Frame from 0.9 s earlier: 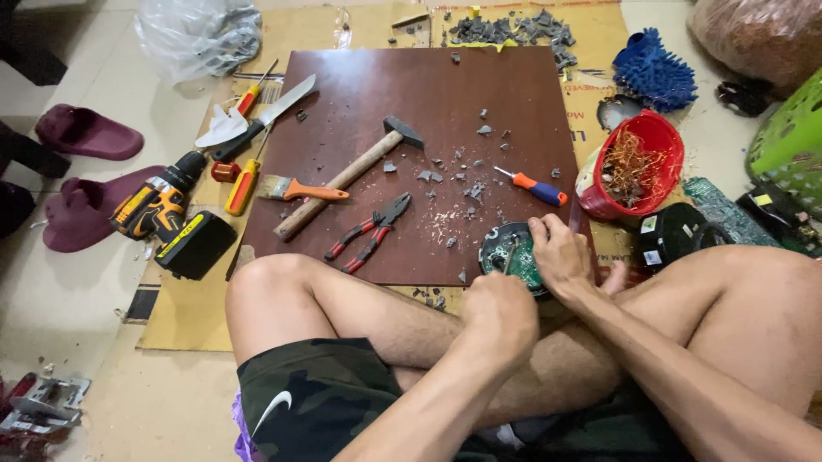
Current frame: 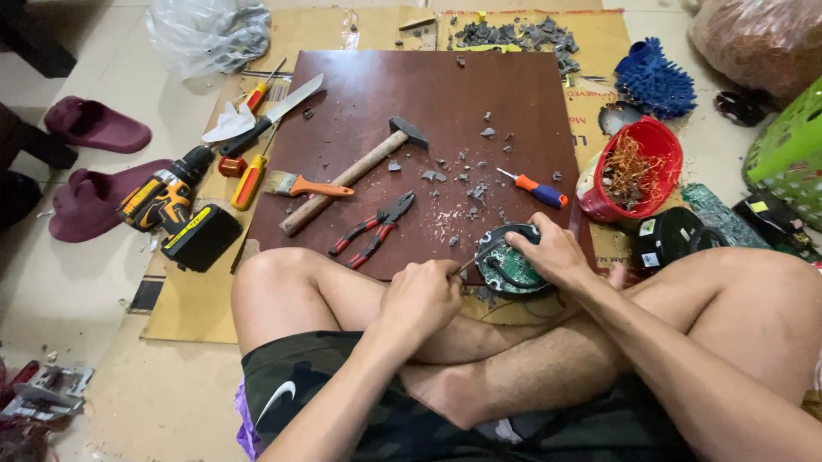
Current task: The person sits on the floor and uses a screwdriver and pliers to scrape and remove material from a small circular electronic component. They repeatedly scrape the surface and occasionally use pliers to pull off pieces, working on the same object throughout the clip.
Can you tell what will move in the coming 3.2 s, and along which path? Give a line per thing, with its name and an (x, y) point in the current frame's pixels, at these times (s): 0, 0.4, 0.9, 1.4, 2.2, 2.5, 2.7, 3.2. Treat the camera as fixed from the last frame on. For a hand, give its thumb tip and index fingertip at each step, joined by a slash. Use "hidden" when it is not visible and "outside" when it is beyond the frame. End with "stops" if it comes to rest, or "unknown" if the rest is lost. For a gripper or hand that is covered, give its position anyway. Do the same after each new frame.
long screwdriver with dark blue handle: (460, 269) (461, 260) (467, 257) (462, 250) (459, 253) (474, 254) (477, 257) (457, 289)
left hand: (449, 282)/(459, 276) (451, 271)/(464, 266) (449, 273)/(456, 280) (450, 259)/(463, 265) (449, 253)/(456, 250) (452, 273)/(466, 256) (472, 267)/(476, 265) (448, 282)/(462, 280)

